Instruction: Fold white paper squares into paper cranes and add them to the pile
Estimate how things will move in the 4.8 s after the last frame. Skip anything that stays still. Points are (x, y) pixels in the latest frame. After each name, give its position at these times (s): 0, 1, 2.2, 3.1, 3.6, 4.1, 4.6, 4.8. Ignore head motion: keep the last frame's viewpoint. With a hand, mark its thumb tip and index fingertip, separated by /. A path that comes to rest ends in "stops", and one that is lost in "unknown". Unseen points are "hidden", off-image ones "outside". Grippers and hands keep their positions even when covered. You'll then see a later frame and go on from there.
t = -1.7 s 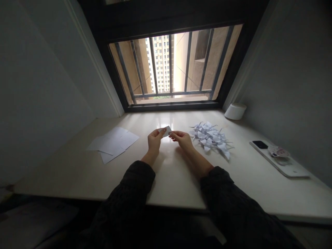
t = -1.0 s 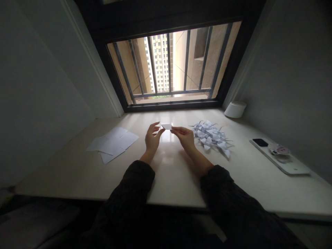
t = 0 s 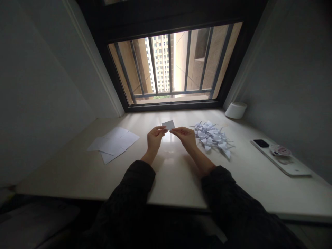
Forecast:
small folded white paper: (169, 125) (168, 124) (168, 126) (170, 127) (156, 123) (168, 133) (168, 135) (167, 136)
left hand: (167, 130)/(165, 127) (167, 129)/(165, 129) (168, 129)/(160, 124) (169, 131)/(167, 129) (157, 126)/(155, 126) (168, 132)/(166, 131) (166, 132)/(165, 126) (167, 130)/(165, 125)
right hand: (171, 132)/(172, 130) (172, 131)/(173, 128) (173, 130)/(174, 128) (171, 132)/(178, 130) (180, 126)/(185, 128) (175, 129)/(175, 125) (170, 135)/(172, 132) (169, 135)/(169, 133)

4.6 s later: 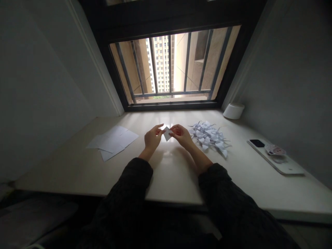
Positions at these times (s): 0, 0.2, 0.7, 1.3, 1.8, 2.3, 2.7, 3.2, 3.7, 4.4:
small folded white paper: (167, 133) (166, 134) (166, 130) (168, 128) (172, 126) stops
right hand: (169, 134)/(170, 131) (168, 134)/(168, 132) (167, 136)/(167, 127) (169, 132)/(169, 129) (173, 127)/(172, 128) stops

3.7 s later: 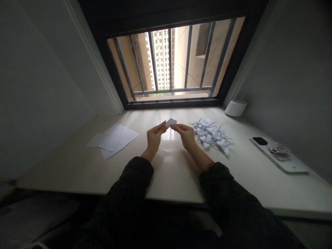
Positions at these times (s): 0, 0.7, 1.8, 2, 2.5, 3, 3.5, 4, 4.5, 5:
small folded white paper: (171, 122) (171, 123) (170, 124) (171, 123) (172, 122) (170, 126) (171, 127) (171, 127) (171, 129) (173, 131)
left hand: (166, 126)/(165, 121) (168, 127)/(166, 123) (168, 127)/(165, 122) (170, 129)/(165, 121) (167, 127)/(165, 123) (169, 129)/(169, 129) (171, 129)/(171, 132) (171, 130)/(171, 132) (171, 131)/(172, 133) (175, 133)/(176, 136)
right hand: (172, 127)/(172, 125) (172, 127)/(173, 125) (173, 127)/(175, 124) (174, 126)/(176, 124) (175, 125)/(177, 124) (173, 127)/(174, 126) (170, 132)/(174, 123) (172, 130)/(172, 125) (172, 128)/(171, 129) (175, 126)/(175, 133)

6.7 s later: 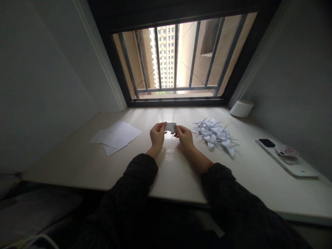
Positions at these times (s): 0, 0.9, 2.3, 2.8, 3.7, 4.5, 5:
left hand: (166, 123)/(166, 124) (168, 122)/(168, 121) (176, 131)/(173, 120) (175, 130)/(173, 120) (167, 120)/(170, 121) (175, 131)/(175, 123) (167, 133)/(170, 130)
right hand: (175, 126)/(172, 128) (174, 127)/(175, 128) (176, 125)/(176, 126) (178, 123)/(176, 121) (176, 126)/(176, 126) stops

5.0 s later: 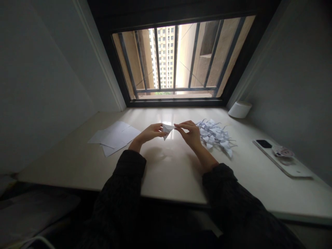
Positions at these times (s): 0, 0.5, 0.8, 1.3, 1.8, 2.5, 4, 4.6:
left hand: (167, 134)/(169, 131) (167, 129)/(168, 130) (169, 130)/(169, 126) (169, 132)/(169, 127) (169, 134)/(169, 131) (170, 135)/(169, 134) (170, 129)/(170, 125) (171, 128)/(171, 120)
right hand: (175, 128)/(174, 125) (174, 129)/(176, 129) (175, 129)/(177, 129) (176, 128)/(176, 126) (170, 136)/(170, 128) (171, 133)/(170, 128) (174, 130)/(171, 127) (172, 129)/(173, 122)

